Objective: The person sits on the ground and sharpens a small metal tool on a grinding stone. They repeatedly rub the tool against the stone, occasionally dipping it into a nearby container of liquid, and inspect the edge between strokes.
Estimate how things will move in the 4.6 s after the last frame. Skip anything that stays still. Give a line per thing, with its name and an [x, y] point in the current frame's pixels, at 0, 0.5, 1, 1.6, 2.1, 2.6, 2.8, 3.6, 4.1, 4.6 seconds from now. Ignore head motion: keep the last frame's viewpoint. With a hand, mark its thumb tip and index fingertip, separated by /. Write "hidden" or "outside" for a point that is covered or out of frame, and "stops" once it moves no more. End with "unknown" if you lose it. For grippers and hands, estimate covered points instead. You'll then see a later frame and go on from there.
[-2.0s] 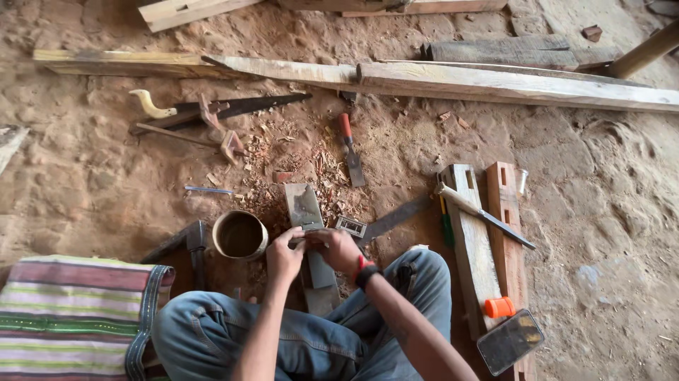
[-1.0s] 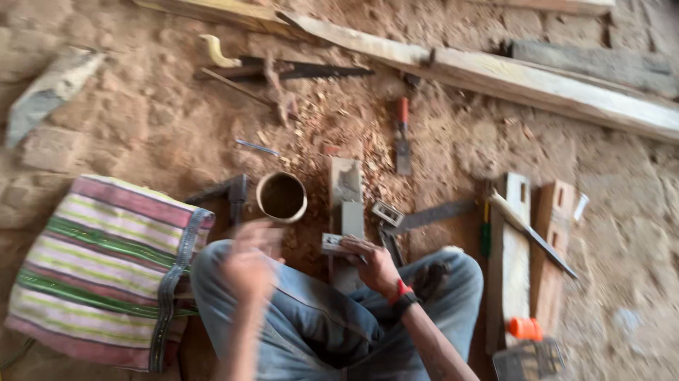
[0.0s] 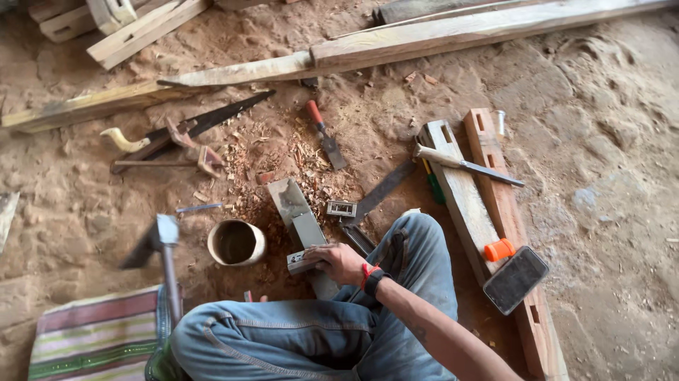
small metal blade-sharpening jig: [304, 260] [299, 264] [316, 257] [308, 257] [314, 267] [317, 274] [320, 268] [315, 252] stops
dark metal adze hammer: [167, 257] [225, 41] outside outside hidden hidden hidden hidden hidden hidden
left hand: [154, 342]/[158, 353] [213, 164]/[207, 158] [380, 163]/[372, 130] [309, 265]/[306, 254] [311, 267]/[305, 261] [320, 276]/[315, 265] [318, 266]/[314, 257] [311, 258]/[306, 246] [311, 255]/[305, 245] [309, 252]/[304, 242]
right hand: [319, 268]/[305, 257] [316, 271]/[303, 263] [316, 271]/[304, 262] [320, 273]/[310, 260] [322, 269]/[314, 259] [328, 277]/[323, 265] [332, 270]/[320, 257] [328, 261]/[313, 251] [324, 256]/[314, 244] [326, 256]/[312, 243]

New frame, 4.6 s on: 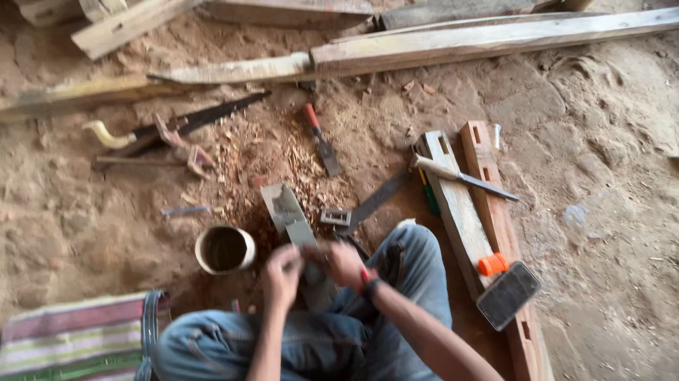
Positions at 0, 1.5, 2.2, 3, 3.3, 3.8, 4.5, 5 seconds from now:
small metal blade-sharpening jig: [306, 256] [308, 246] [312, 275] [301, 245] [303, 251] [303, 250] [296, 243] [297, 246]
left hand: [301, 261]/[296, 250] [306, 253]/[300, 244] [310, 273]/[304, 262] [299, 251]/[295, 241] [299, 254]/[294, 243] [298, 251]/[294, 243] [293, 248]/[287, 239] [294, 249]/[287, 241]
right hand: [319, 265]/[305, 251] [317, 256]/[307, 242] [322, 275]/[310, 261] [310, 250]/[299, 237] stops

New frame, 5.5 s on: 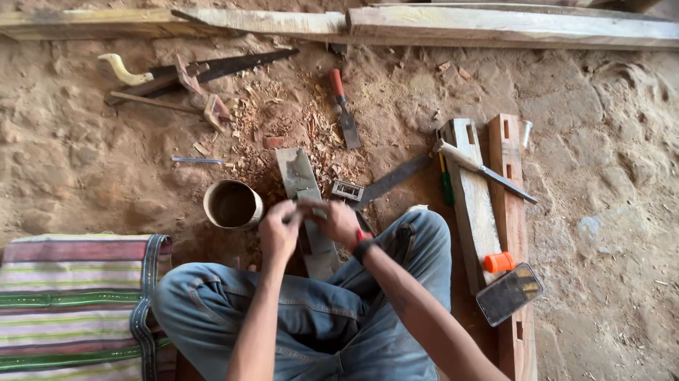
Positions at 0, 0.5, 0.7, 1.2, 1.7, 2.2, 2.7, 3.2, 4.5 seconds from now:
small metal blade-sharpening jig: [301, 211] [299, 214] [310, 250] [310, 243] [311, 234] [313, 234] [311, 235] [316, 236] [316, 210]
left hand: [299, 217]/[293, 206] [299, 219]/[293, 209] [307, 245]/[302, 235] [306, 239]/[305, 230] [306, 231]/[305, 222] [308, 232]/[307, 221] [306, 240]/[306, 228] [306, 240]/[309, 226] [311, 215]/[311, 206]
right hand: [312, 220]/[302, 203] [310, 223]/[302, 206] [320, 252]/[312, 234] [323, 245]/[313, 226] [322, 237]/[311, 223] [323, 237]/[314, 221] [327, 241]/[318, 229] [334, 236]/[325, 224] [325, 220]/[318, 207]

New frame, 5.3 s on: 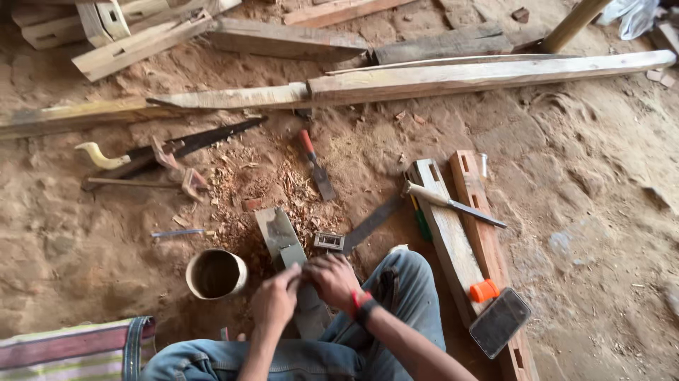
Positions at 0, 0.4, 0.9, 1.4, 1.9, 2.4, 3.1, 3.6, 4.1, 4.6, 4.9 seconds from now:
small metal blade-sharpening jig: [301, 275] [303, 297] [304, 297] [299, 297] [304, 298] [305, 297] [294, 260] [291, 269] [295, 267] [301, 270] [307, 299]
left hand: [296, 281]/[297, 268] [298, 296]/[298, 280] [298, 296]/[298, 282] [293, 295]/[292, 282] [296, 298]/[296, 283] [297, 298]/[297, 282] [289, 269]/[289, 256] [289, 274]/[287, 261] [288, 274]/[287, 261] [294, 276]/[295, 265] [300, 295]/[301, 281]
right hand: [312, 281]/[304, 267] [315, 300]/[304, 288] [316, 302]/[304, 286] [307, 299]/[301, 289] [314, 301]/[303, 286] [313, 301]/[304, 289] [305, 270]/[293, 258] [304, 278]/[292, 266] [305, 274]/[292, 262] [314, 279]/[302, 265] [319, 301]/[306, 285]

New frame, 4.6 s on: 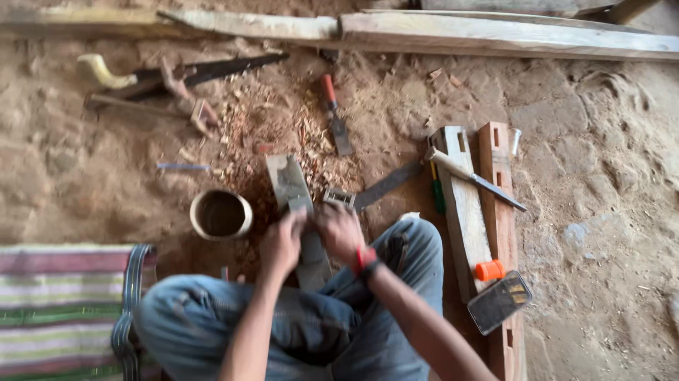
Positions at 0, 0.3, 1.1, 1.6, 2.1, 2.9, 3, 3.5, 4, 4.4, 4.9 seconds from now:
small metal blade-sharpening jig: [309, 220] [311, 249] [317, 221] [319, 248] [303, 244] [219, 199] [225, 204] hidden hidden hidden hidden
left hand: [301, 225]/[303, 214] [305, 245]/[307, 231] [263, 231]/[257, 221] [284, 238]/[289, 230] [292, 241]/[305, 239] [215, 207]/[208, 197] [219, 204]/[217, 197] [228, 203]/[227, 200] [229, 208]/[227, 201] [226, 209]/[224, 200] [228, 214]/[225, 202]
right hand: [320, 231]/[310, 215] [323, 253]/[312, 235] [327, 222]/[320, 212] [333, 244]/[314, 233] [314, 243]/[306, 233] [349, 218]/[344, 210] [347, 219]/[342, 212] [342, 225]/[337, 217] stops

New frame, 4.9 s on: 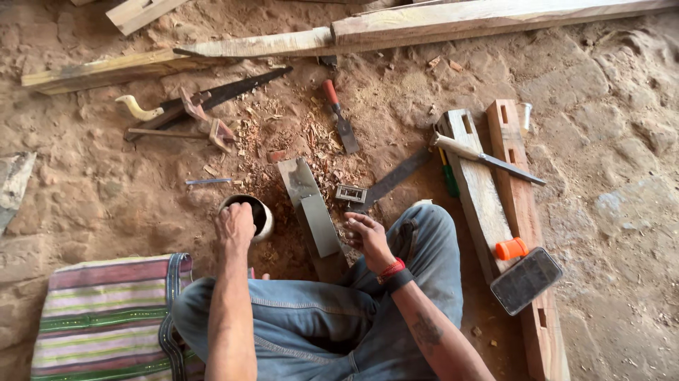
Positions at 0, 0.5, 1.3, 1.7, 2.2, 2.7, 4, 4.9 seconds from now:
small metal blade-sharpening jig: hidden [251, 212] [191, 189] [234, 202] [281, 201] [312, 224] [317, 234] [317, 240]
left hand: [250, 222]/[246, 211] [245, 221]/[241, 210] [194, 201]/[176, 195] [238, 211]/[224, 209] [282, 208]/[273, 205] [313, 229]/[304, 224] [316, 241]/[308, 234] [317, 250]/[308, 234]
right hand: [352, 221]/[347, 216] [352, 222]/[348, 216] [350, 220]/[345, 216] [349, 223]/[345, 217] [347, 225]/[342, 220] [327, 239]/[332, 219] [326, 242]/[333, 221] [341, 222]/[340, 216]

